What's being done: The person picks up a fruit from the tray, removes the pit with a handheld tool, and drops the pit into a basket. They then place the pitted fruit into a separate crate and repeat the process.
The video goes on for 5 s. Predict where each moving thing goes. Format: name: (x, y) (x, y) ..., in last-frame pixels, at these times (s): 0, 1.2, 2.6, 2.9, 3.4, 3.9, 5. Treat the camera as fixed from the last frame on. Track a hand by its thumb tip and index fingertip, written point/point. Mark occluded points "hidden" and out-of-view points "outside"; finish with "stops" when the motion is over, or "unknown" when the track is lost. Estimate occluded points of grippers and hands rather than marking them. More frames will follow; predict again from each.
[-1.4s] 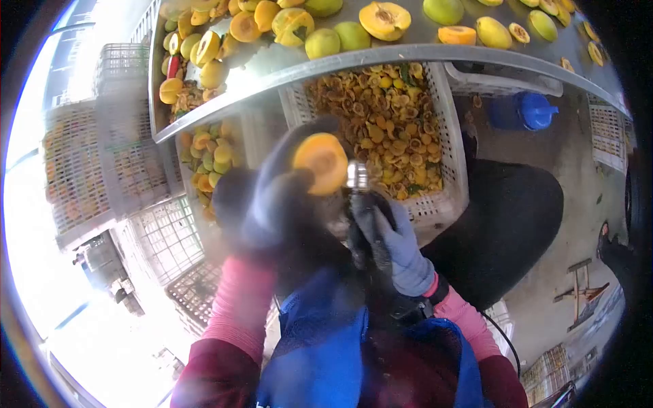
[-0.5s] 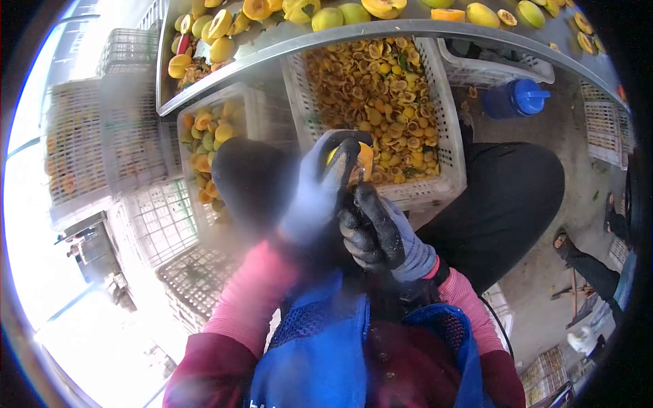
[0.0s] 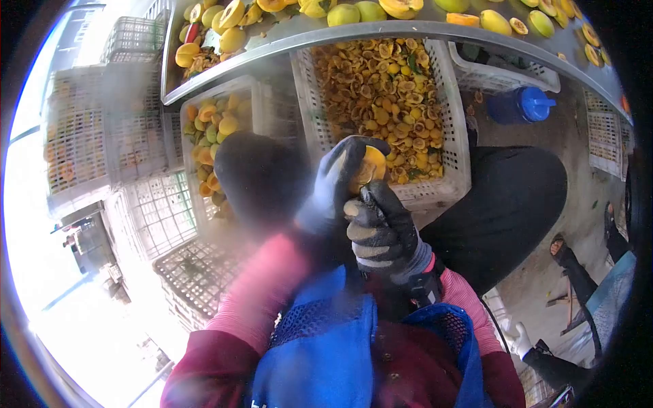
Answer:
metal pitting tool with black handle: (365, 190) (375, 151) (373, 176) (373, 179) (381, 176) (379, 183) (399, 149)
yellow peach half: (233, 40) hidden (372, 152) (388, 151) (383, 158) (375, 161) (367, 159)
left hand: (360, 149)/(377, 147) (243, 48)/(233, 36) (365, 156)/(361, 127) (373, 143)/(376, 130) (381, 154)/(384, 135) (343, 143)/(364, 141) (363, 164)/(356, 139)
right hand: (376, 183)/(369, 213) (384, 150)/(367, 178) (371, 194)/(379, 168) (370, 197)/(371, 177) (386, 185)/(373, 213) (392, 178)/(384, 210) (384, 178)/(369, 177)

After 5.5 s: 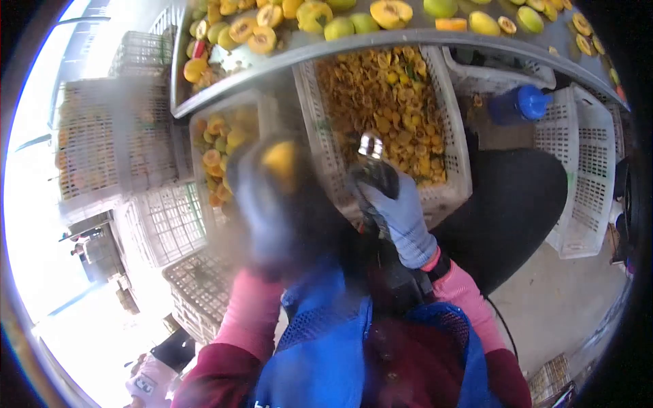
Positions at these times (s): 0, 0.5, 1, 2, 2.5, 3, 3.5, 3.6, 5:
metal pitting tool with black handle: (370, 156) (397, 141) (401, 122) (365, 193) (366, 194) (369, 200) (366, 173) (366, 166) (357, 188)
yellow peach half: (262, 40) (264, 31) (374, 139) (364, 168) (365, 169) (375, 173) hidden hidden hidden
yellow peach half: (269, 15) (269, 15) (269, 15) (269, 15) (269, 15) (269, 15) (269, 15) (269, 15) (364, 165)
left hand: (262, 165)/(268, 142) (271, 38)/(254, 22) (372, 151)/(360, 94) (346, 155)/(361, 151) (347, 153)/(361, 148) (367, 163)/(375, 159) (225, 77)/(216, 74) (259, 30)/(245, 26) (353, 149)/(357, 133)
right hand: (369, 180)/(365, 166) (387, 156)/(378, 156) (394, 142)/(380, 135) (364, 207)/(371, 186) (363, 207)/(362, 193) (376, 196)/(361, 223) (379, 177)/(358, 196) (377, 171)/(355, 187) (368, 187)/(352, 213)

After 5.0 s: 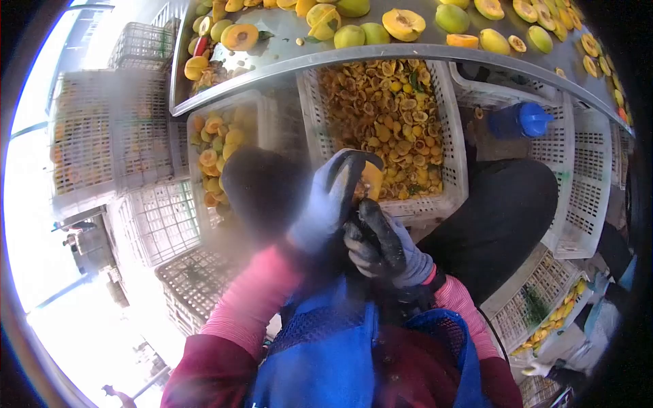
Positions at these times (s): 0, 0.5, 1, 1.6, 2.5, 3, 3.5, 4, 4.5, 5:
metal pitting tool with black handle: (359, 204) (371, 186) (366, 159) (354, 174) (363, 200) (373, 175) (369, 156) (362, 180) (370, 197) (371, 184)
yellow peach half: (367, 182) (225, 162) hidden hidden hidden hidden hidden hidden hidden hidden
yellow peach half: (240, 37) (240, 37) (262, 30) (345, 150) (375, 179) hidden hidden hidden hidden hidden
yellow peach half: (221, 30) (221, 30) (221, 30) (221, 30) (221, 30) (221, 30) (274, 34) (359, 148) (381, 176) hidden
peach pit: hidden hidden hidden hidden hidden (373, 160) (369, 142) hidden hidden hidden
left hand: (358, 166)/(361, 148) (228, 150)/(217, 140) (266, 28)/(255, 16) (329, 147)/(334, 133) (365, 162)/(375, 156) (207, 124)/(196, 121) (273, 34)/(278, 30) (348, 143)/(355, 134) (368, 166)/(378, 151) (204, 154)/(189, 147)
right hand: (370, 204)/(353, 229) (382, 189)/(368, 212) (375, 169)/(356, 187) (347, 198)/(361, 172) (372, 204)/(360, 235) (380, 176)/(368, 203) (368, 169)/(355, 171) (358, 195)/(361, 180) (379, 202)/(362, 231) (380, 183)/(365, 212)

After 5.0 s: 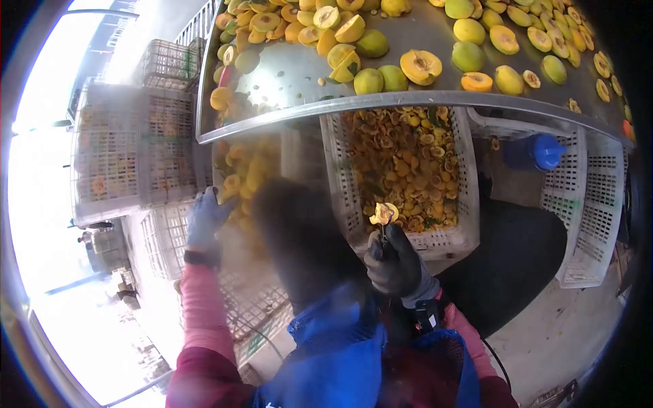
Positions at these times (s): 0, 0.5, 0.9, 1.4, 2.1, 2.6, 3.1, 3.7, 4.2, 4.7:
metal pitting tool with black handle: (384, 228) (382, 199) (377, 201) (389, 215) (378, 240) (381, 244) (378, 245) (380, 254) (384, 209) (374, 216)
yellow peach half: hidden hidden (315, 133) (363, 209) (369, 221) (375, 224) (372, 226) (376, 228) (359, 232) (360, 228)
peach pit: (384, 213) (383, 189) (383, 193) (392, 203) hidden hidden hidden hidden hidden hidden
left hand: (230, 187)/(216, 179) (261, 67)/(247, 57) (310, 136)/(311, 105) (357, 193)/(367, 180) (364, 213)/(365, 199) (376, 219)/(372, 204) (372, 222)/(370, 208) (363, 212)/(376, 203) (336, 213)/(357, 211) (347, 229)/(362, 205)
right hand: (392, 227)/(376, 254) (384, 209)/(369, 222) (376, 228)/(369, 219) (393, 221)/(383, 227) (375, 252)/(377, 235) (378, 255)/(374, 245) (374, 256)/(375, 241) (399, 247)/(390, 280) (373, 226)/(378, 217) (359, 245)/(363, 232)

